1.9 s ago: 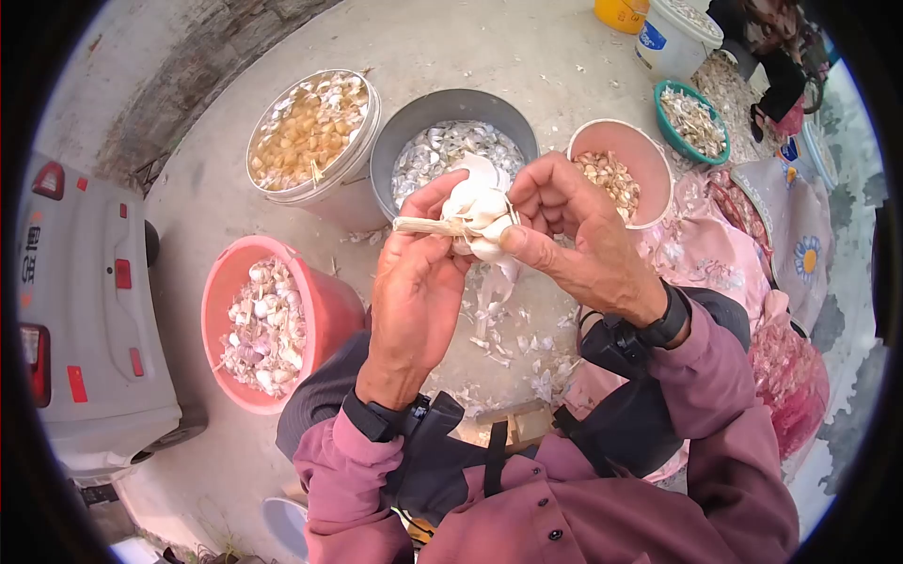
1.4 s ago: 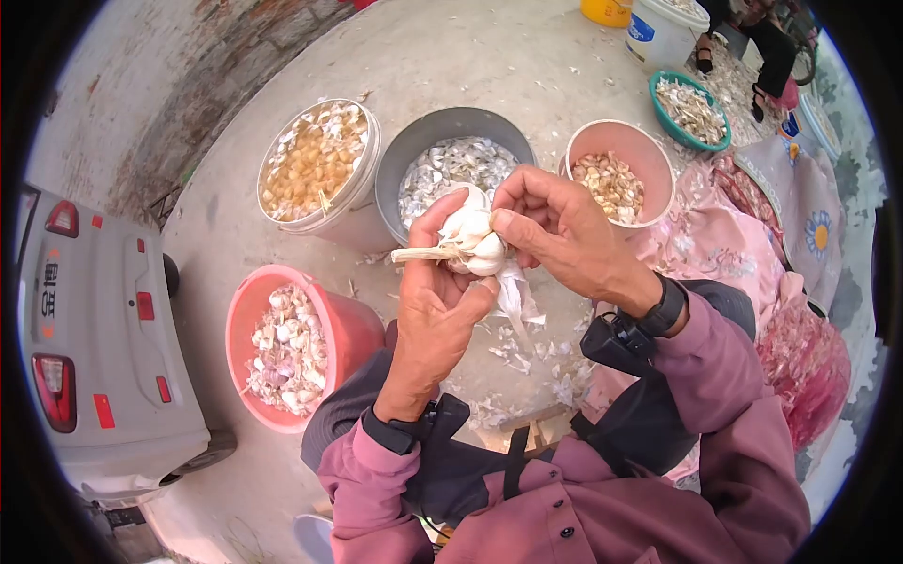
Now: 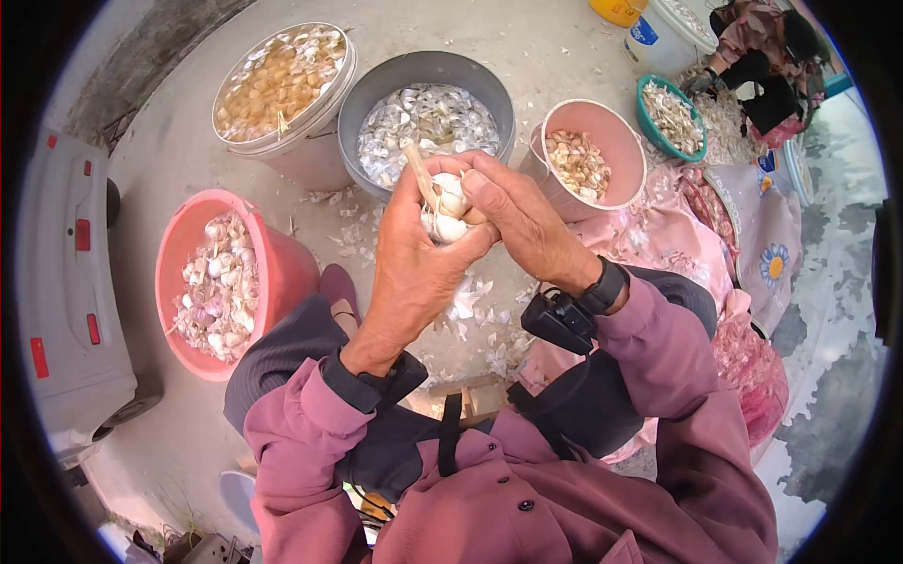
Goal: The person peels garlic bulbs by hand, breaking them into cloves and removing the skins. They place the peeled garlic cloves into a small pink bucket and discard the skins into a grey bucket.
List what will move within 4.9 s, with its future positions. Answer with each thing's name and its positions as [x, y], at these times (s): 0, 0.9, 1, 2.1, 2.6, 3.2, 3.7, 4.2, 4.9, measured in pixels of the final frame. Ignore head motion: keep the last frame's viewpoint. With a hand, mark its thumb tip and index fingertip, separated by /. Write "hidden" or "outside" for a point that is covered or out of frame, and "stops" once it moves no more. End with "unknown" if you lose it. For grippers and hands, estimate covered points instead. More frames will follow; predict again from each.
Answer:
garlic bulb with stalk: [446, 207] [458, 220] [455, 221] [452, 209] [417, 185] [452, 198] [474, 211] [479, 220] [466, 236]
small bunch of garlic cloves: hidden hidden hidden hidden [527, 188] [541, 187] [561, 175] hidden hidden
left hand: [497, 219]/[467, 166] [500, 237]/[474, 191] [497, 232]/[473, 184] [491, 230]/[454, 167] [435, 196]/[408, 149] [463, 238]/[440, 167] [493, 242]/[462, 179] [518, 253]/[477, 184] [485, 251]/[463, 183]
right hand: [475, 172]/[443, 169] [477, 187]/[444, 187] [474, 184]/[442, 184] [483, 166]/[467, 193] [538, 155]/[482, 159] [549, 147]/[508, 167] [579, 135]/[526, 179] [615, 93]/[624, 76] [471, 197]/[457, 195]

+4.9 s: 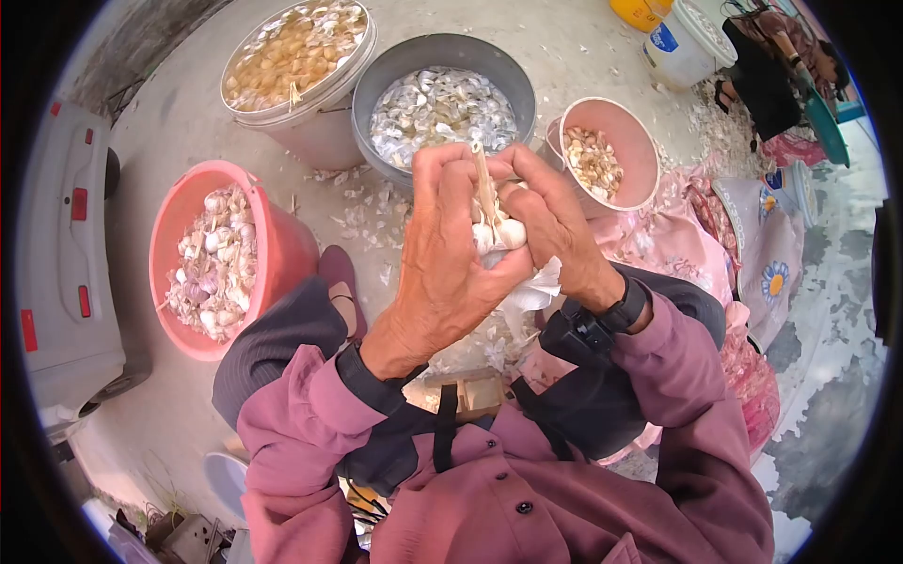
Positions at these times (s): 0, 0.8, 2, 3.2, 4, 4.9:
garlic bulb with stalk: [494, 223] [493, 168] [476, 207] [484, 209] [454, 213] [433, 207]
plump garlic clove: hidden hidden hidden [517, 164] [485, 191] [561, 153]
left hand: [512, 240]/[498, 166] [513, 209]/[478, 128] [526, 220]/[475, 184] [541, 195]/[511, 195] [500, 201]/[485, 211] [424, 131]/[440, 170]
right hand: [505, 182]/[486, 178] [551, 128]/[528, 132] [514, 192]/[502, 166] [537, 151]/[523, 154] [502, 193]/[492, 189] [573, 145]/[548, 170]

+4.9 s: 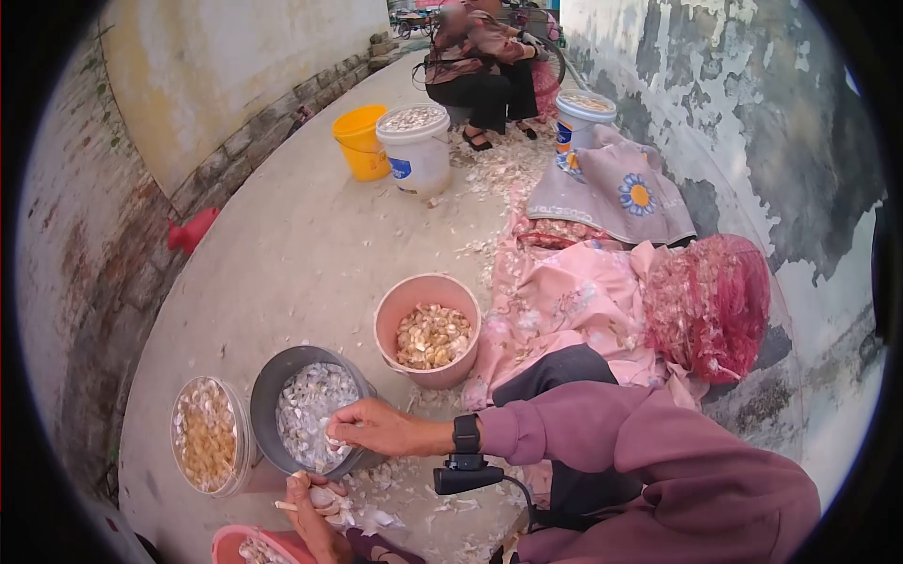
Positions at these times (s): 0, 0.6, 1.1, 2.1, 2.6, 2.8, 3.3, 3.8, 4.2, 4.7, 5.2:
garlic bulb with stalk: [325, 501] [345, 500] [349, 496] [356, 502] [365, 501] [365, 497] [347, 483] [356, 479] [343, 476] hidden hidden
plump garlic clove: [334, 437] [343, 450] [334, 467] [338, 474] [347, 473] [348, 473] [349, 448] [342, 448] [349, 447] [356, 452] [365, 461]
left hand: [284, 474]/[312, 480] [306, 470]/[335, 477] [327, 475]/[341, 470] [317, 468]/[362, 478] [332, 467]/[369, 479] [331, 467]/[367, 479] [335, 457]/[338, 456] [348, 453]/[342, 445] [326, 459]/[331, 447] [370, 469]/[366, 454] [375, 462]/[373, 464]
right hand: [330, 433]/[343, 446] [346, 455]/[356, 451] [345, 460]/[357, 456] [345, 467]/[345, 467] [360, 462]/[360, 459] [359, 462]/[360, 462] [356, 446]/[375, 440] [353, 446]/[368, 441] [364, 458]/[379, 445] [371, 463]/[379, 449] [375, 455]/[375, 449]

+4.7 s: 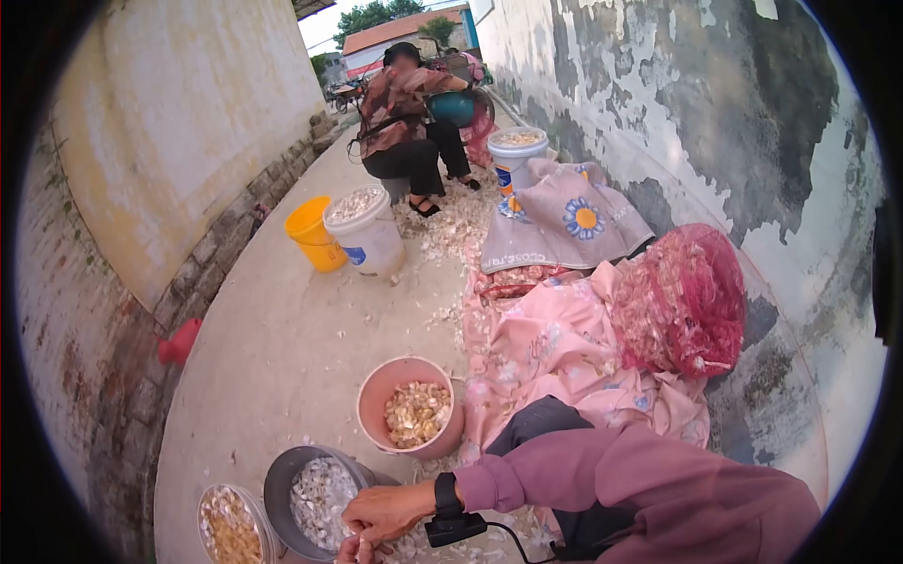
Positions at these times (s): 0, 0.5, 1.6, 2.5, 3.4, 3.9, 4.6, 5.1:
garlic bulb with stalk: hidden hidden [355, 558] [357, 562] outside outside outside outside
plump garlic clove: [353, 533] [361, 539] [361, 540] [366, 542] [330, 542] [331, 549] [341, 553] [336, 548]
left hand: [368, 545]/[365, 533] [367, 539]/[368, 541] [364, 542]/[364, 544] [368, 545]/[369, 544] [330, 545]/[326, 538] [333, 551]/[327, 548] [346, 554]/[339, 556] [340, 554]/[330, 551]
right hand: [366, 540]/[371, 528] [369, 533]/[369, 528] [371, 537]/[378, 535] [375, 539]/[380, 537] [370, 554]/[388, 538] [341, 548]/[341, 541] [348, 546]/[345, 540] [345, 525]/[344, 520]

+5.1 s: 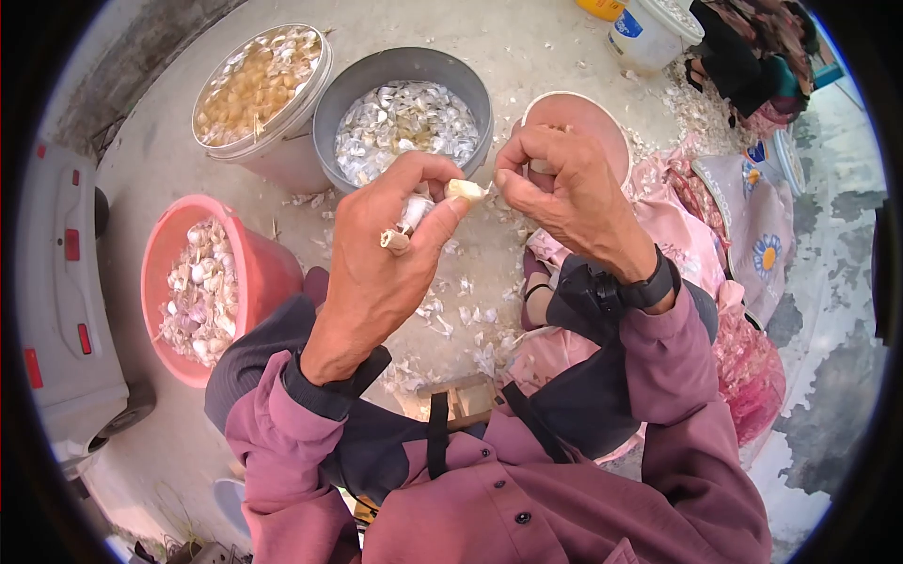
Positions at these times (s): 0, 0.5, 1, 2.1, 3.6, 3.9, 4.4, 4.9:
garlic bulb with stalk: [413, 214] [409, 209] [412, 210] [411, 222] [448, 213] [439, 219] [404, 214] [427, 230]
plump garlic clove: [466, 190] [463, 189] [464, 188] [462, 201] [494, 176] [482, 189] [458, 189] [458, 208]
slender garlic clove: [542, 166] [538, 175] [534, 185] hidden hidden hidden hidden hidden
left hand: [460, 203]/[450, 185] [465, 192]/[452, 188] [470, 193]/[460, 185] [449, 218]/[452, 195] [481, 208]/[494, 172] [464, 211]/[477, 179] [447, 205]/[450, 176] [455, 221]/[464, 192]
right hand: [511, 176]/[513, 169] [498, 196]/[497, 183] [490, 194]/[489, 193] [485, 208]/[477, 220] [506, 188]/[478, 224] [493, 192]/[468, 240] [494, 199]/[472, 231] [477, 227]/[496, 222]

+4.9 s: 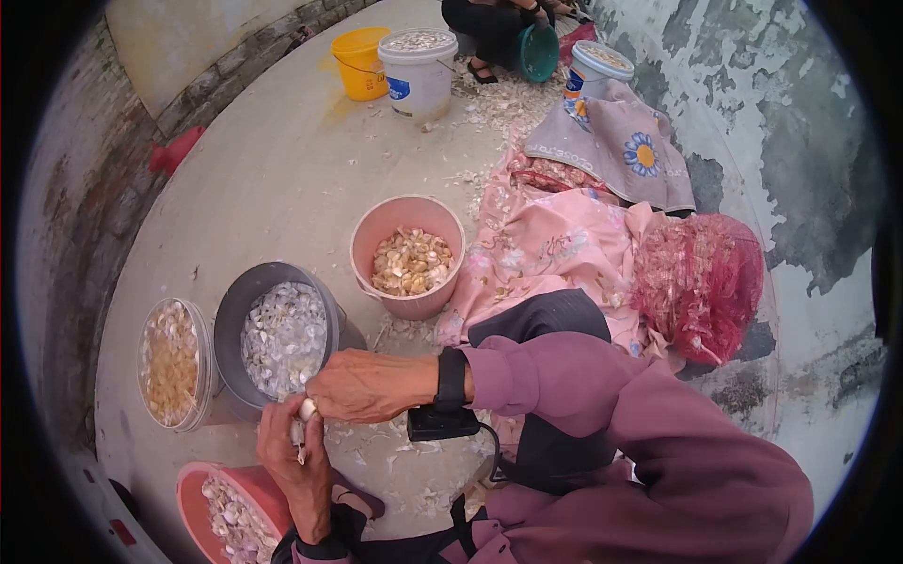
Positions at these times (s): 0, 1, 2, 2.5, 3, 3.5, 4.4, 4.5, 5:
garlic bulb with stalk: [299, 434] [280, 446] [283, 437] [294, 443] [297, 438] [319, 447] [315, 428] [312, 429] [310, 435]
plump garlic clove: [308, 409] [270, 412] [293, 406] [283, 412] [262, 375] hidden hidden hidden hidden
slender garlic clove: hidden [336, 389] [330, 371] [333, 386] [291, 372] hidden hidden hidden hidden
left hand: [313, 416]/[301, 399] [267, 418]/[273, 394] [299, 411]/[296, 402] [272, 409]/[275, 402] [274, 412]/[278, 410] [345, 442]/[303, 412] [336, 425]/[292, 411] [332, 425]/[287, 412] [334, 426]/[277, 409]
right hand: [327, 412]/[340, 396] [324, 418]/[334, 408] [315, 395]/[321, 386] [326, 420]/[326, 403] [256, 406]/[253, 369] [308, 435]/[324, 423] [308, 441]/[307, 412] [305, 437]/[305, 413] [303, 426]/[300, 410]

